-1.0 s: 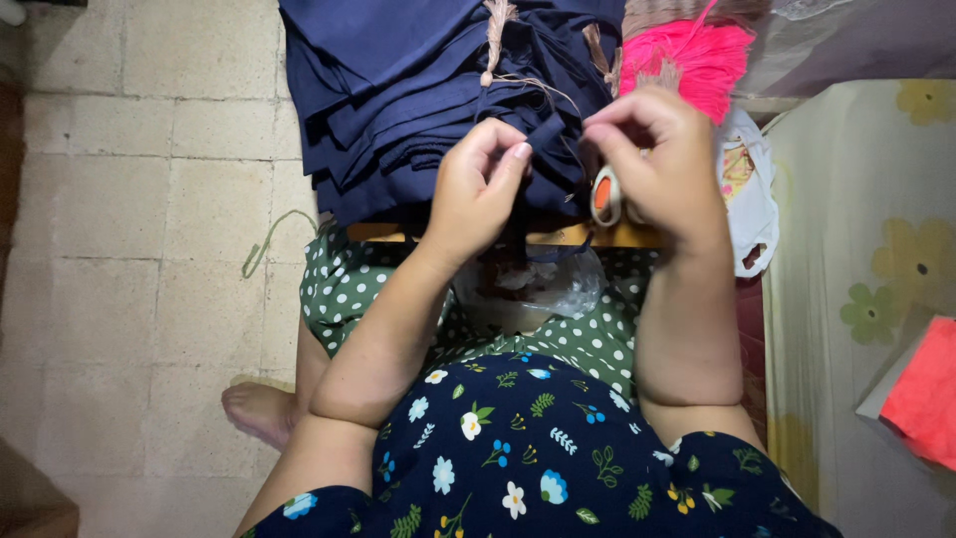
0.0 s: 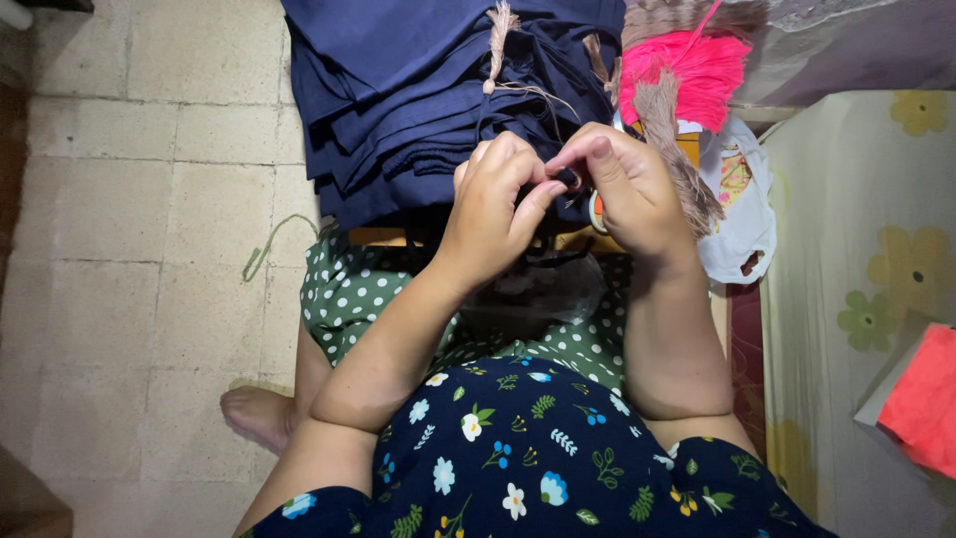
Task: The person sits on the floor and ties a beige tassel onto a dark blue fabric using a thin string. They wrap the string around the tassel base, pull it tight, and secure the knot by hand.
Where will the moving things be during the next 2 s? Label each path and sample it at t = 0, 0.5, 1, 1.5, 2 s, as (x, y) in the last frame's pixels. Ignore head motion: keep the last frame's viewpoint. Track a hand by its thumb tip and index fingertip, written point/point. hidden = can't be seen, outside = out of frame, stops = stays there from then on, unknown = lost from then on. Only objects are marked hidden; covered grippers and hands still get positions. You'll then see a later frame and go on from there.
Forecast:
dark blue fabric piece: (556, 182) (557, 168) (547, 165) (547, 163) (547, 180)
orange and white scissors: (605, 206) (606, 206) (611, 181) (615, 157) (605, 194)
left hand: (562, 185)/(542, 190) (555, 176)/(549, 164) (544, 167)/(546, 159) (539, 168)/(545, 166) (537, 181)/(547, 177)
right hand: (598, 135)/(553, 167) (591, 147)/(568, 130) (553, 165)/(559, 156) (552, 164)/(559, 162) (554, 191)/(557, 164)

